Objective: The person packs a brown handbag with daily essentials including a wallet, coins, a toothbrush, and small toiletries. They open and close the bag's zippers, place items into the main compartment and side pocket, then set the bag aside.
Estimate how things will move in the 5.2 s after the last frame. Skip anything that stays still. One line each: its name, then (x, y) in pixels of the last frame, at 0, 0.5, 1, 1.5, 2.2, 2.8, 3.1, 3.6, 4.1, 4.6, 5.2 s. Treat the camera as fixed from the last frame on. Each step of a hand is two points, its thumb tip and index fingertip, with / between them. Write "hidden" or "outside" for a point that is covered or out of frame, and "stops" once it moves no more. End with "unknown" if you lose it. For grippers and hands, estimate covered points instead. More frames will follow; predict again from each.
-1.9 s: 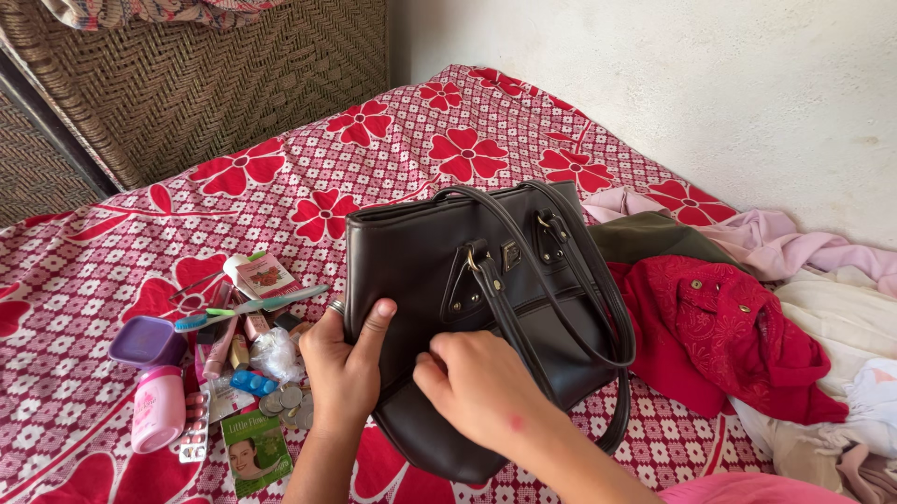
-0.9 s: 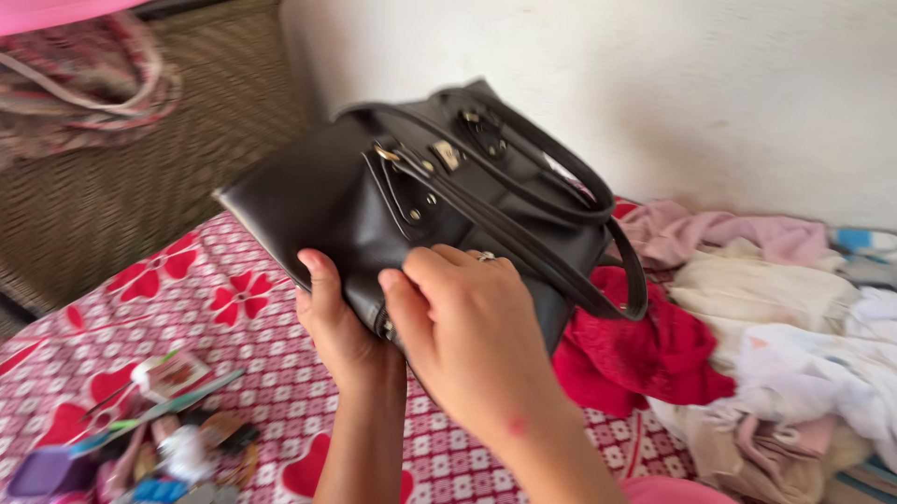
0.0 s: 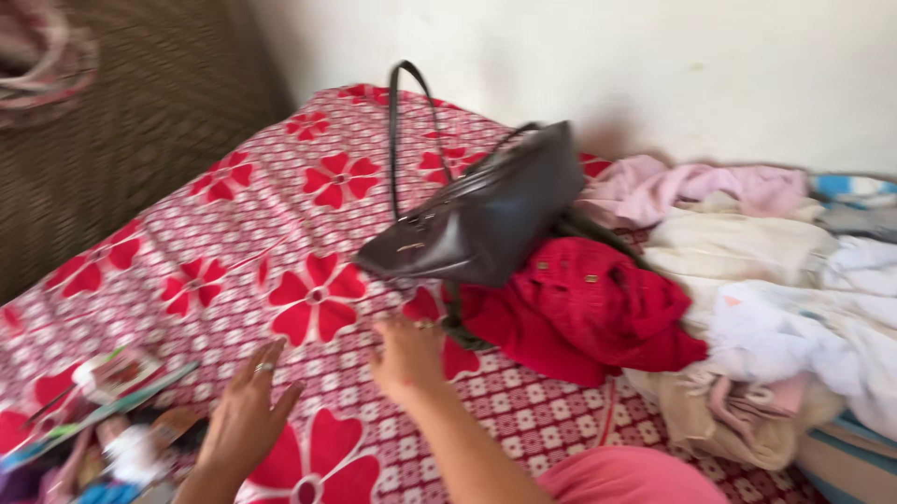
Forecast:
pile of small cosmetics and coins: (119, 448) (119, 448) (129, 466) (192, 418) (208, 406) (254, 381) (240, 392) (255, 379) (240, 368) (264, 360) (283, 342)
pink lotion bottle: outside outside outside (182, 494) (210, 475) (249, 489) (235, 479) (268, 445) (233, 459) (237, 446) (257, 472)
purple plastic box: outside outside (9, 473) (20, 468) (78, 428) (246, 410) (184, 417) (198, 392) (200, 396) (194, 400) (231, 424)
blue-green toothbrush: (105, 412) (105, 412) (107, 413) (111, 401) (167, 368) (251, 357) (244, 363) (244, 363) (244, 363) (245, 341) (296, 312)
pink comb: hidden hidden hidden outside outside outside (57, 486) (98, 466) (130, 449) (157, 436) (126, 420)
left hand: (301, 384)/(279, 337) outside (110, 491)/(11, 469) (242, 419)/(190, 393) (83, 410)/(75, 382) (259, 432)/(255, 382) (187, 481)/(152, 408) (256, 444)/(192, 417) (133, 391)/(70, 386) (213, 353)/(161, 324) (248, 361)/(233, 343)
right hand: (370, 351)/(375, 321) (301, 438)/(292, 371) (255, 457)/(264, 384) outside/(224, 432) outside/(261, 419) outside/(255, 432) (276, 435)/(275, 369) outside/(263, 380) outside/(223, 455) outside/(221, 449) (297, 402)/(273, 394)

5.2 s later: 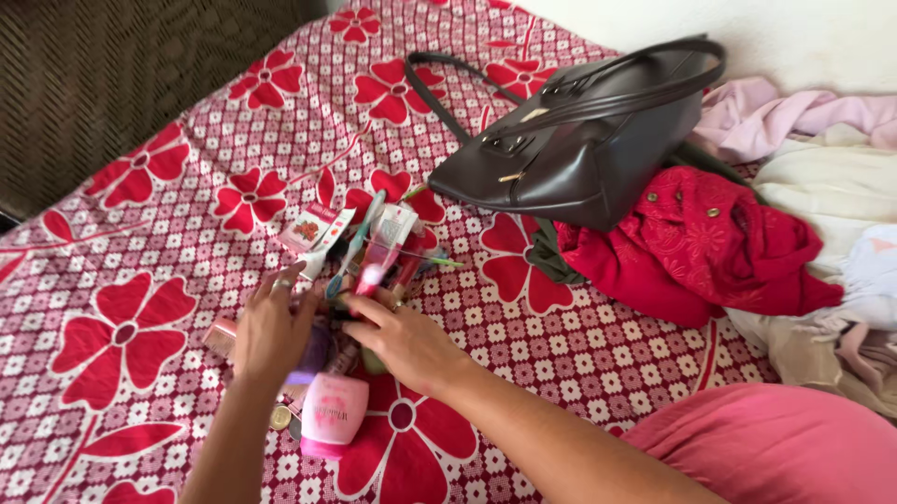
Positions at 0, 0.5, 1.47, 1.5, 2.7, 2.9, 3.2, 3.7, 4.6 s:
red buttoned garment: (694, 249) (694, 249) (694, 249) (694, 249) (694, 249) (694, 249) (694, 249) (622, 239) (566, 195)
pile of small cosmetics and coins: (350, 273) (356, 298) (340, 281) (340, 281) (359, 270) (363, 245) stops
pink lotion bottle: (334, 414) (334, 414) (334, 414) (334, 414) (343, 352) (347, 354) (347, 354) hidden hidden
purple plastic box: (308, 353) (300, 367) (268, 345) (268, 345) (268, 345) (268, 345) (268, 345) hidden hidden
pink comb: (231, 340) (201, 368) (201, 368) (201, 368) (201, 368) (201, 368) (201, 368) (201, 368) hidden
left hand: (317, 289)/(297, 270) (370, 479)/(319, 353) (294, 345)/(183, 335) (286, 335)/(178, 339) (335, 336)/(301, 288) (447, 334)/(423, 271) (590, 295)/(628, 231) (567, 210)/(607, 157) (587, 159)/(550, 169)
right hand: (371, 335)/(346, 326) (422, 416)/(426, 276) (398, 290)/(431, 233) (397, 290)/(433, 234) (452, 214)/(540, 103) (574, 204)/(698, 114) (625, 237)/(737, 190) (627, 187)/(637, 202) (603, 140)/(579, 147)

